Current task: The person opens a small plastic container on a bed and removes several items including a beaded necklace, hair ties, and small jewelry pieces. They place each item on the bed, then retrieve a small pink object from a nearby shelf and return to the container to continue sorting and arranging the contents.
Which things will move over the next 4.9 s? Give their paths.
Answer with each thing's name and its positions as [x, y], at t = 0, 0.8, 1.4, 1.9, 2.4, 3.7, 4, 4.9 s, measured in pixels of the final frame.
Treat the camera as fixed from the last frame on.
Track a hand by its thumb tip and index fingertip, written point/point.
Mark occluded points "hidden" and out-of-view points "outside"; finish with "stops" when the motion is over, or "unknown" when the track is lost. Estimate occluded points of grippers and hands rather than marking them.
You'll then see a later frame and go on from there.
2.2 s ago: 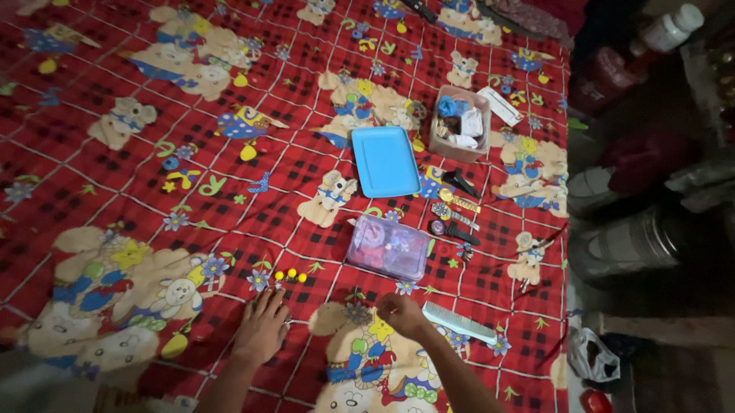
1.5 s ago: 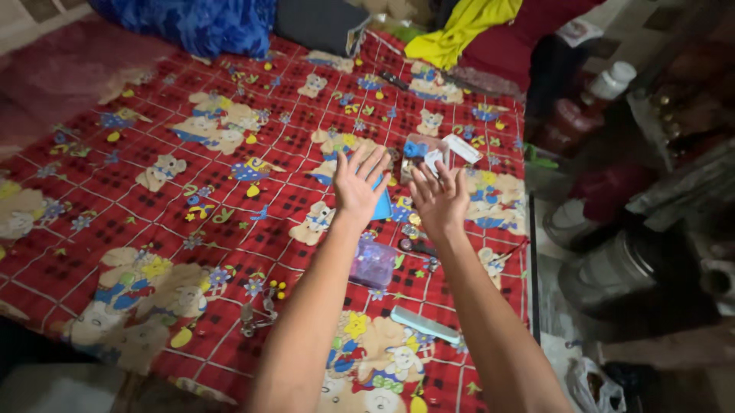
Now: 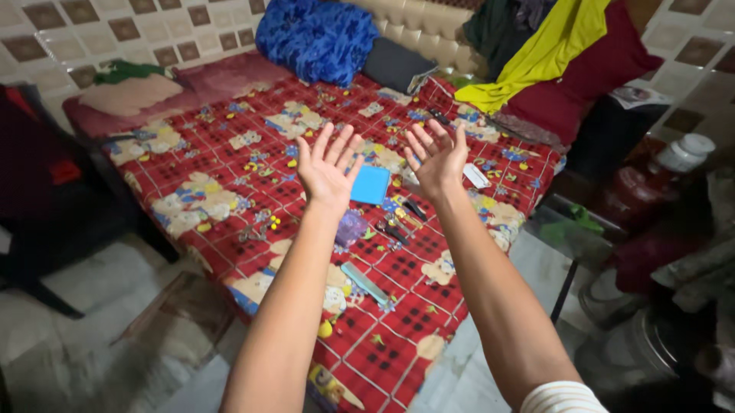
white card packet: [475, 176] [475, 176] [475, 176] [475, 176] [480, 182] [474, 177] [482, 171] [502, 141]
left hand: [295, 140]/[330, 125] [415, 126]/[428, 113] [449, 87]/[454, 79] [429, 93]/[430, 89] [427, 134]/[423, 136] [460, 161]/[461, 169] [458, 162]/[458, 171] [424, 194]/[418, 198]
right hand: [463, 126]/[430, 122] [564, 124]/[533, 127] [579, 88]/[554, 97] [513, 74]/[499, 84] [472, 150]/[468, 153] [479, 168]/[480, 163] [487, 167]/[482, 159] [450, 154]/[442, 151]

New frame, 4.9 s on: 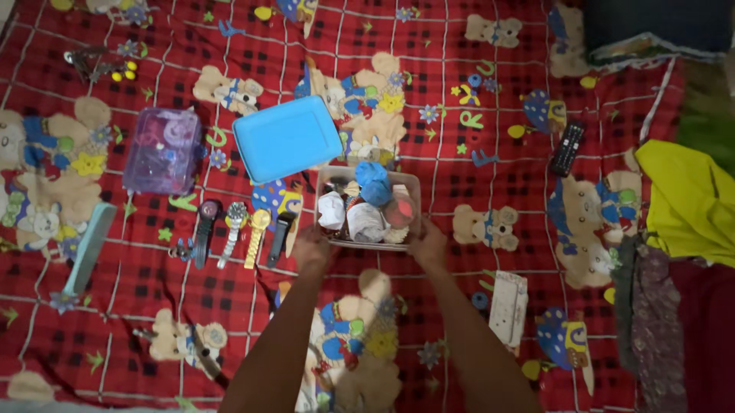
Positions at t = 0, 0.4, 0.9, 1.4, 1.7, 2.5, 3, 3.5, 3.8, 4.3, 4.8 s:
blue bundle: [373, 184] [373, 184] [392, 173] [397, 251] [481, 260] [565, 296] stops
small round jar with red contents: [400, 211] [400, 211] [400, 211] [400, 211] [400, 211] [404, 205] [448, 188] [560, 237] [566, 235] [559, 239] [559, 239]
round white wrapped bundle: [366, 223] [366, 223] [366, 223] [366, 223] [366, 223] [374, 214] [384, 195] [505, 221] [506, 223] [526, 217] [517, 217]
small white crumpled packet: [331, 210] [331, 210] [331, 210] [331, 210] [331, 210] [331, 210] [331, 210] [331, 210] [331, 210] [331, 210] [350, 197]
left hand: [322, 235]/[318, 229] [330, 229]/[316, 216] [326, 240]/[314, 226] [383, 252]/[379, 240] [385, 267]/[376, 247] [362, 223]/[363, 189] [381, 201]/[362, 190] [496, 224]/[481, 212] [499, 226]/[490, 220] [426, 215]/[422, 201] [363, 208]/[351, 184]
right hand: [412, 235]/[415, 218] [402, 193]/[413, 181] [409, 178]/[409, 170] [403, 275]/[413, 247] [473, 268]/[493, 255] [407, 218]/[406, 194] [432, 205]/[460, 171] [540, 247]/[578, 229] [546, 239]/[581, 233] [487, 230]/[500, 220] [411, 244]/[417, 233]

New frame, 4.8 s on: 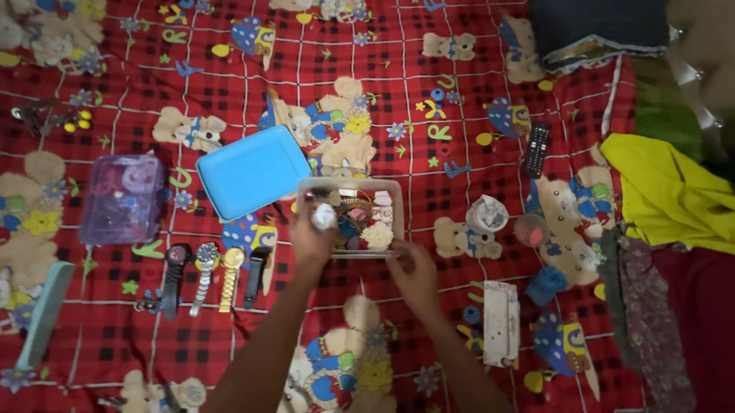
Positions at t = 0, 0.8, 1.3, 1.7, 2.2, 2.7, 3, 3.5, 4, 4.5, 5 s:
small white crumpled packet: [323, 217] [503, 256] stops
cream flower hair tie: [377, 236] [377, 236] [377, 233] [373, 236] [421, 221] [484, 282] stops
pink and white cards: hidden hidden hidden hidden hidden hidden hidden [346, 243] [334, 244] [320, 217] [307, 290]
left hand: [338, 227]/[322, 203] [379, 264]/[378, 253] [320, 257]/[317, 240] [317, 262]/[328, 244] [328, 265]/[324, 247] [330, 263]/[322, 244] [321, 261]/[328, 251] [319, 253]/[307, 237] [315, 263]/[301, 249] [317, 262]/[310, 249] [328, 222]/[365, 219]
right hand: [390, 255]/[394, 243] [501, 270]/[501, 275] [372, 234]/[381, 225] [362, 248]/[380, 221] [416, 208]/[434, 210] [474, 282]/[507, 279] [386, 267]/[392, 245] [374, 254]/[369, 245] [368, 248]/[360, 227] [368, 213]/[359, 201] [381, 272]/[399, 250]

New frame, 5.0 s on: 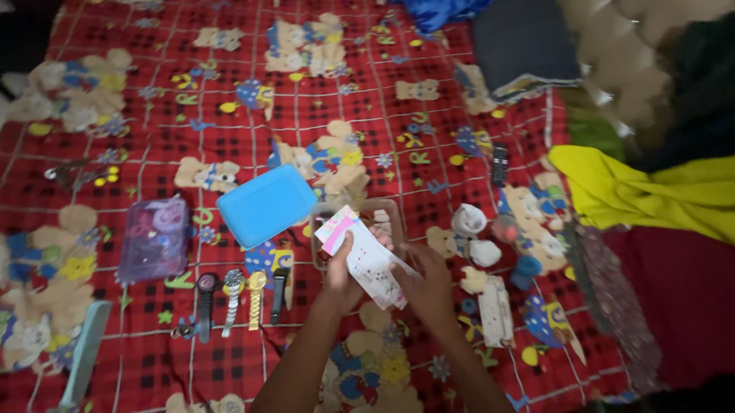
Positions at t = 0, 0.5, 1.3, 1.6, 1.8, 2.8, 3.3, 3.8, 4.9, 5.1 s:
blue bundle: [525, 272] [525, 272] [525, 272] [525, 272] [525, 272] [526, 264] [530, 256] [522, 256] stops
pink and white cards: [363, 257] [437, 309] [494, 306] [495, 314] [502, 322] [523, 332] stops
left hand: [346, 233]/[374, 229] [441, 285]/[448, 285] [414, 320]/[402, 314] [417, 329]/[408, 322] [418, 340]/[411, 329] [383, 289]/[377, 282] [406, 282]/[399, 275] [393, 289]/[388, 283] [350, 271]/[345, 258] [366, 257]/[359, 240]
right hand: [395, 267]/[407, 247] [459, 335]/[458, 323] [478, 330]/[518, 314] [483, 342]/[509, 322] [500, 356]/[520, 332] [512, 281]/[516, 269] [525, 274]/[526, 267] [442, 253]/[443, 247] [388, 240]/[384, 234] [373, 248]/[369, 246]

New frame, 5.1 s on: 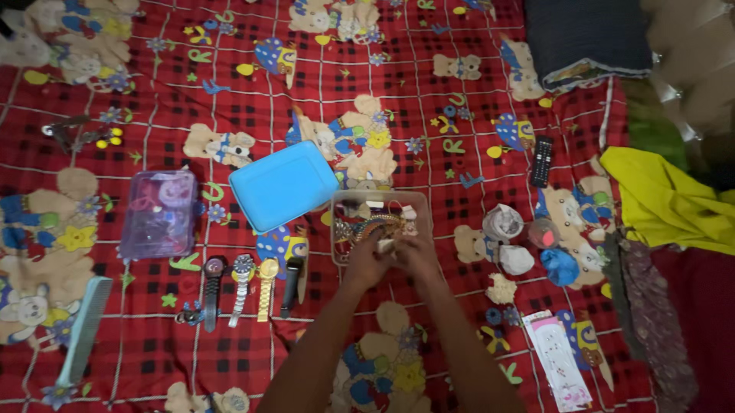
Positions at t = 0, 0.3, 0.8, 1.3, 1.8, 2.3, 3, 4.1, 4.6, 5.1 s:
clear plastic container: [381, 227] [381, 227] [381, 227] [381, 227] [381, 227] [386, 222] [399, 215] [410, 218] stops
pink wristwatch: hidden [359, 209] [334, 235] [304, 283] [276, 319] [297, 300] [324, 275] [314, 290] stops
orange and gold beaded jewelry: [379, 227] [379, 227] [379, 227] [379, 227] [379, 227] [379, 227] [379, 227] [405, 212] [430, 190] [432, 187]
left hand: [390, 257]/[383, 236] [362, 244]/[365, 232] [339, 247]/[334, 208] [316, 282]/[313, 273] [280, 312]/[274, 299] [321, 268]/[312, 271] [331, 284]/[316, 279] [350, 307]/[340, 307] [384, 281]/[376, 276] [429, 233]/[410, 213]
right hand: [397, 245]/[392, 242] [413, 243]/[409, 238] [349, 243]/[350, 221] [320, 291]/[323, 275] [310, 294]/[309, 275] [355, 264]/[350, 256] [366, 254]/[368, 232] [387, 229]/[382, 224] [438, 195]/[443, 182] [442, 179]/[439, 159]

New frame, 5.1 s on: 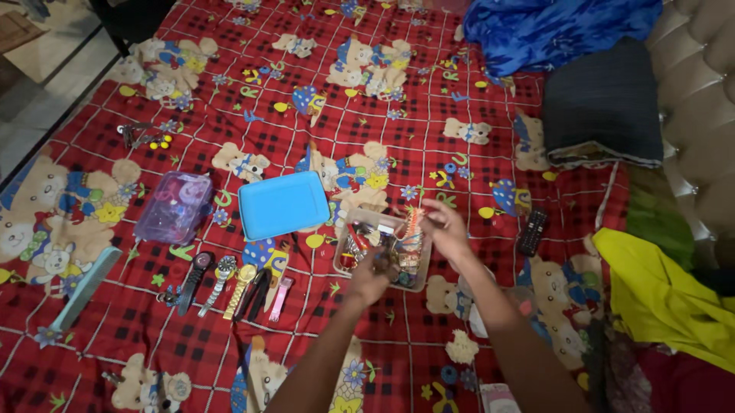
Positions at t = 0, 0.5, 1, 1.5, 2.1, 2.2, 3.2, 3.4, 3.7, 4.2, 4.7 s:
orange and gold beaded jewelry: [411, 226] [400, 227] [395, 226] [398, 233] [392, 238] [392, 238] [400, 240] [399, 243] [398, 239] [394, 238] [406, 250]
left hand: [399, 269]/[387, 247] [388, 256]/[390, 251] [389, 247]/[393, 231] [390, 246]/[386, 247] [384, 242]/[385, 243] [384, 242]/[385, 243] [394, 246]/[393, 237] [390, 246]/[392, 243] [386, 246]/[387, 242] [390, 243]/[398, 246] [401, 252]/[405, 252]
right hand: [420, 220]/[423, 202] [415, 230]/[415, 224] [410, 236]/[410, 233] [408, 238]/[405, 240] [409, 242]/[409, 243] [409, 242]/[409, 243] [420, 246]/[417, 247] [420, 247]/[416, 248] [419, 252]/[416, 251] [417, 252]/[412, 253] [427, 250]/[422, 254]

